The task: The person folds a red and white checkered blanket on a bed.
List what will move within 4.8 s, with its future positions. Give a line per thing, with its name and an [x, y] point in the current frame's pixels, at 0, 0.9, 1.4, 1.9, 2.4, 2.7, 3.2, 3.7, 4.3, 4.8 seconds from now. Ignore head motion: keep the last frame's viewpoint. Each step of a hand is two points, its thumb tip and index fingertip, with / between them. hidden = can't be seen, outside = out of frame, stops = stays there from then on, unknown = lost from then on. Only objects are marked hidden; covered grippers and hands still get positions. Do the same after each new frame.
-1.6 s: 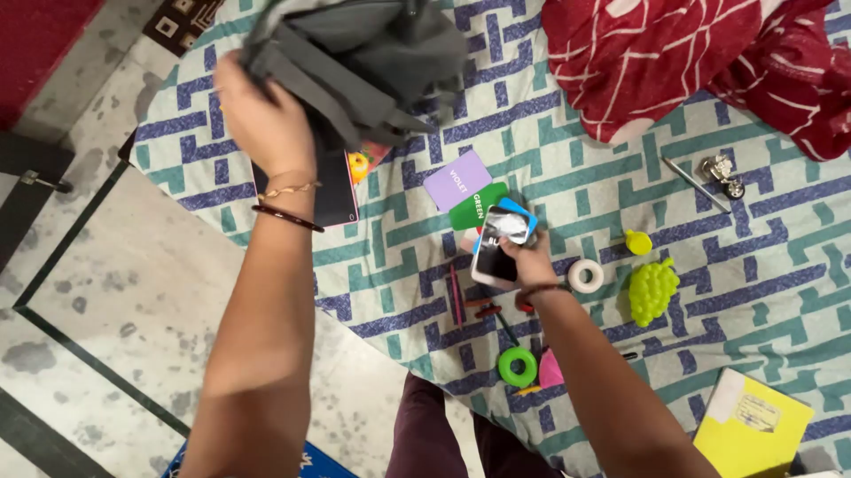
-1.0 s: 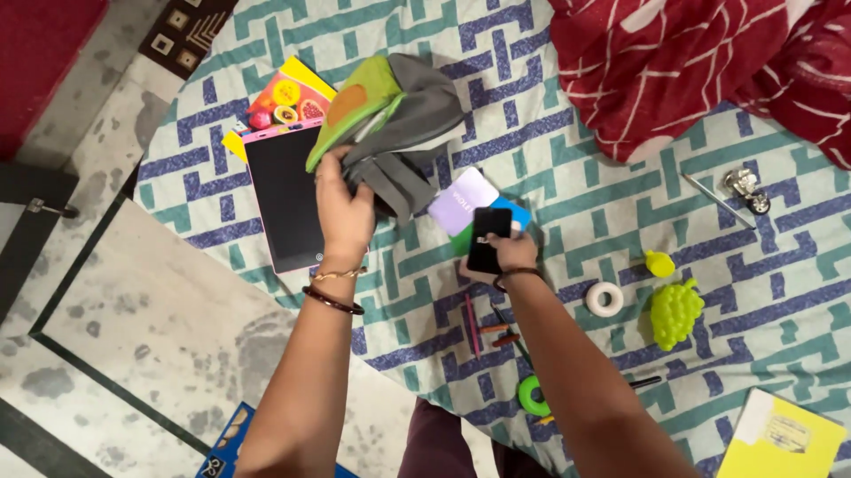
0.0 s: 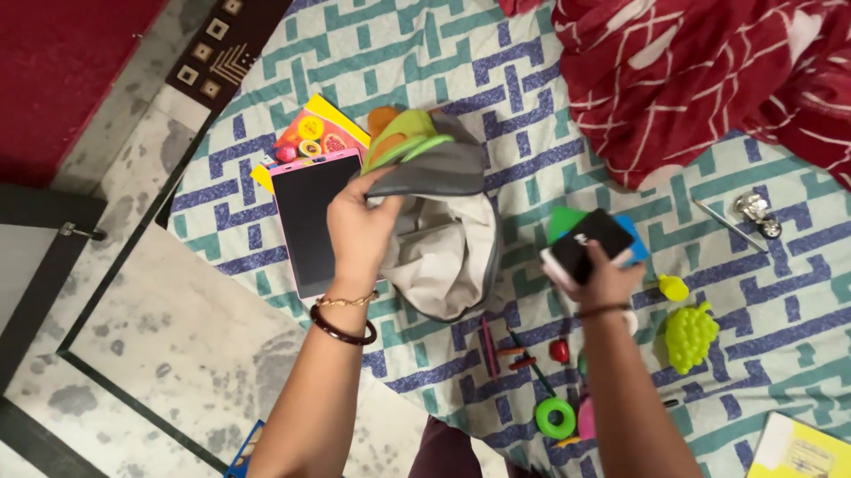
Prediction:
grey avocado backpack: [428, 212] [479, 207] [487, 185] [487, 185] [487, 185] [487, 185] [487, 185] [487, 185] [487, 185] [468, 179]
pink pens: [489, 347] [489, 347] [489, 347] [468, 327] [516, 337] [506, 318] [601, 322] [727, 321] [690, 250] [623, 242]
dark green pencil: [532, 362] [532, 362] [532, 362] [532, 362] [574, 324] [566, 325] [704, 348] [739, 322] [663, 284] [606, 253]
small red toy: [560, 351] [560, 351] [560, 351] [569, 342] [578, 334] [582, 330] [668, 356] [676, 301] [683, 248] [607, 232]
left hand: [400, 188]/[394, 166] [551, 284]/[549, 252] [471, 308]/[454, 288] [469, 345]/[453, 330] [514, 353]/[501, 330] [499, 333]/[489, 326] [598, 336]/[600, 332] [703, 330]/[697, 303] [654, 259]/[662, 241] [473, 212]/[445, 197]
right hand: [586, 242]/[617, 236] [503, 159]/[490, 143] [562, 320]/[562, 312] [523, 348]/[526, 327] [557, 339]/[585, 328] [565, 333]/[574, 322] [667, 337]/[652, 328] [757, 302]/[694, 301] [684, 223]/[677, 239] [590, 208]/[579, 217]

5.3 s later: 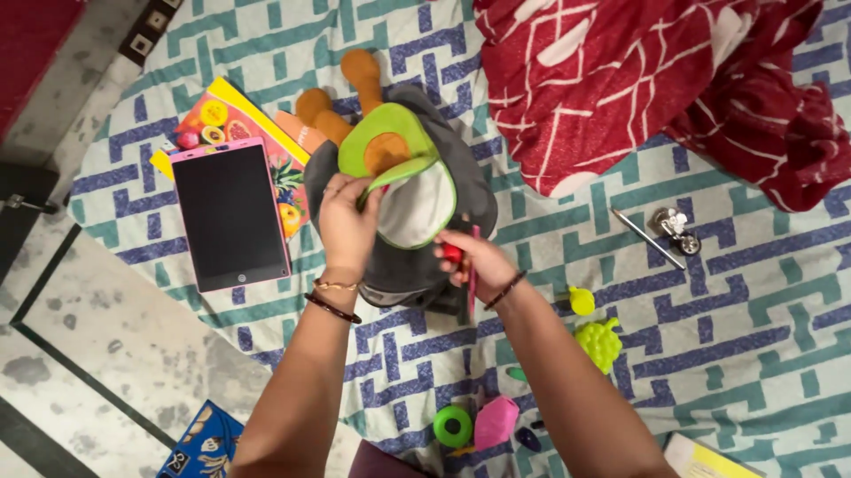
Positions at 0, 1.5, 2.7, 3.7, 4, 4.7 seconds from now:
dark green pencil: [465, 272] [418, 191] hidden hidden hidden hidden
pink plastic toy: [495, 422] [495, 422] [475, 368] [449, 375] stops
yellow pencil: [460, 451] [460, 451] [459, 436] [559, 383] [493, 321] [422, 205]
black marker: [545, 420] [545, 420] [545, 420] [543, 411] [463, 349] [397, 226]
small dark blue oval object: [528, 438] [528, 438] hidden [548, 415] [481, 358] [419, 241]
left hand: [380, 190]/[373, 182] [393, 185]/[388, 174] [466, 386]/[457, 348] [403, 319]/[390, 299] [376, 278]/[364, 251] [369, 170]/[369, 166]
right hand: [447, 233]/[440, 242] [460, 227]/[465, 182] [477, 431]/[474, 419] [542, 386]/[535, 377] [492, 324]/[480, 314] [425, 217]/[428, 209]

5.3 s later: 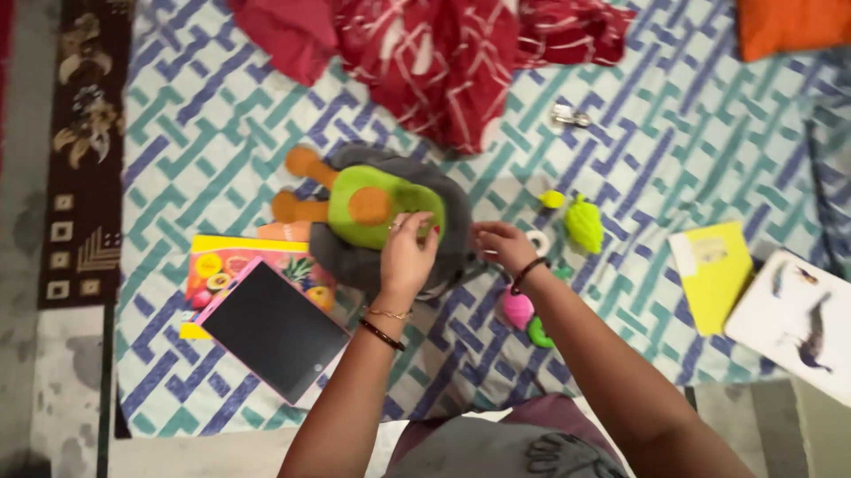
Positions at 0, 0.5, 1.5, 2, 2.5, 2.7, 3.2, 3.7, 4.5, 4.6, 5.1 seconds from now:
grey avocado backpack: [390, 219] [409, 223] [409, 223] [409, 223] [409, 223] [409, 223] [415, 223] [342, 191] [549, 332] [564, 335] [628, 357]
yellow notebook: [713, 274] [711, 262] [769, 322] hidden hidden hidden hidden hidden hidden hidden hidden
white peacock picture book: [798, 323] [798, 323] [769, 251] [719, 277] [747, 283] stops
left hand: [436, 230]/[431, 216] [608, 285]/[609, 272] [695, 244]/[666, 219] [617, 296]/[600, 286] [512, 273]/[495, 265] [479, 286]/[468, 272] [467, 286]/[465, 268] [308, 217]/[293, 178] [485, 317]/[444, 286] [501, 318]/[464, 285] [615, 371]/[608, 303]
right hand: [482, 234]/[473, 226] [681, 291]/[679, 286] [807, 270]/[780, 264] [730, 230]/[738, 223] [636, 245]/[634, 239] [608, 251]/[604, 246] [557, 266]/[553, 263] [545, 256]/[538, 249] [574, 399]/[559, 367] [586, 404]/[576, 372] [657, 236]/[658, 196]

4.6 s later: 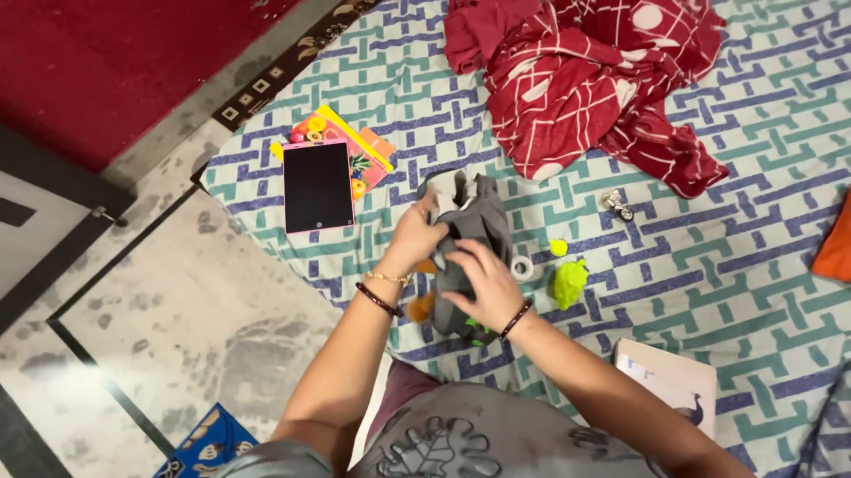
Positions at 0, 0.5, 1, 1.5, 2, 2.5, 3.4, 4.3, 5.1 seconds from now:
grey avocado backpack: [468, 250] [484, 252] [514, 250] [568, 269] [564, 291] [569, 263] [559, 263] [695, 297] [697, 323]
left hand: [443, 227]/[438, 193] [466, 235]/[491, 189] [442, 209]/[476, 196] [645, 269]/[649, 231] [648, 241]/[636, 238] [529, 166]/[519, 164] [487, 190]/[477, 197] [442, 239]/[442, 238] [296, 241]/[281, 239]
right hand: [445, 296]/[452, 255] [572, 224]/[586, 190] [607, 229]/[612, 218] [622, 249]/[642, 242] [621, 265]/[645, 250] [693, 254]/[701, 258] [688, 230]/[700, 227] [691, 294]/[688, 295] [396, 216]/[398, 219]

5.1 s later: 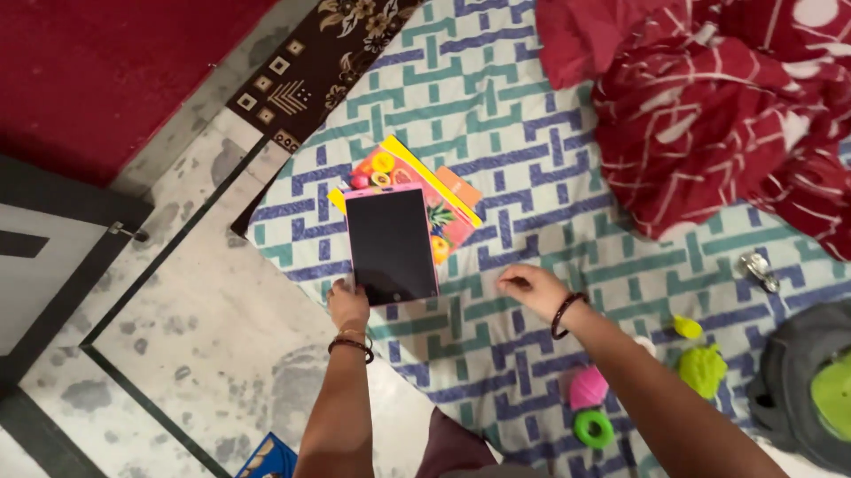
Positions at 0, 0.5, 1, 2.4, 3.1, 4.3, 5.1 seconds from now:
pink LCD writing tablet: [391, 246] [400, 250] [402, 210] [820, 457] outside outside outside
fruit picture book: [410, 182] [411, 180] [422, 185] outside outside outside outside
orange flash card: [459, 187] [459, 187] [462, 194] [756, 457] outside outside outside
left hand: [359, 285]/[341, 281] [379, 286]/[381, 291] [406, 263]/[388, 268] [690, 423]/[686, 406] outside outside outside
right hand: [500, 287]/[499, 286] [475, 250]/[476, 247] [477, 217]/[484, 216] outside outside outside outside

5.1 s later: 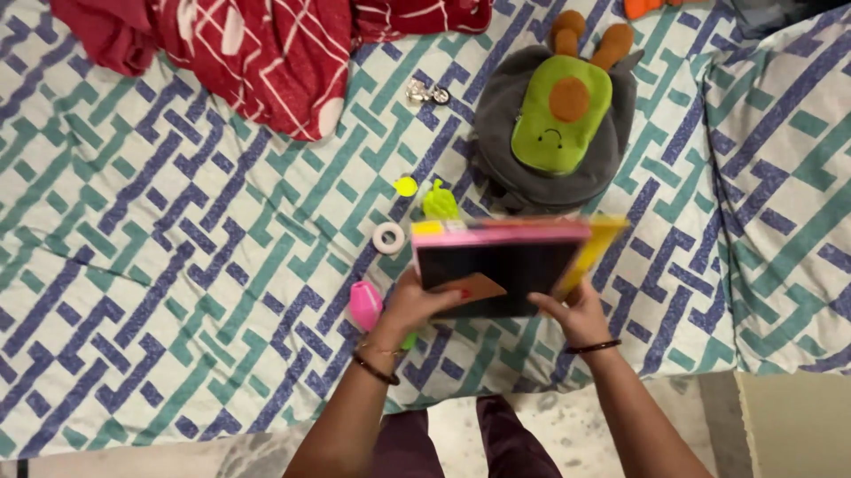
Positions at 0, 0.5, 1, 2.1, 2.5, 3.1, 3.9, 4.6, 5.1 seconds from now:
grey avocado backpack: [556, 126] [556, 126] [546, 115] outside outside outside hidden hidden outside
pink LCD writing tablet: [500, 270] [306, 292] [234, 307] outside outside outside outside outside outside
fruit picture book: [592, 252] [364, 252] [276, 239] outside outside outside outside outside hidden
orange flash card: [468, 288] [283, 312] [214, 333] outside outside outside outside outside outside
left hand: [462, 299]/[462, 276] [284, 311]/[284, 291] [208, 329]/[218, 317] outside outside outside outside outside unknown
right hand: [535, 298]/[545, 275] [450, 240]/[440, 238] [529, 192]/[522, 210] [117, 404]/[117, 400] outside outside outside unknown

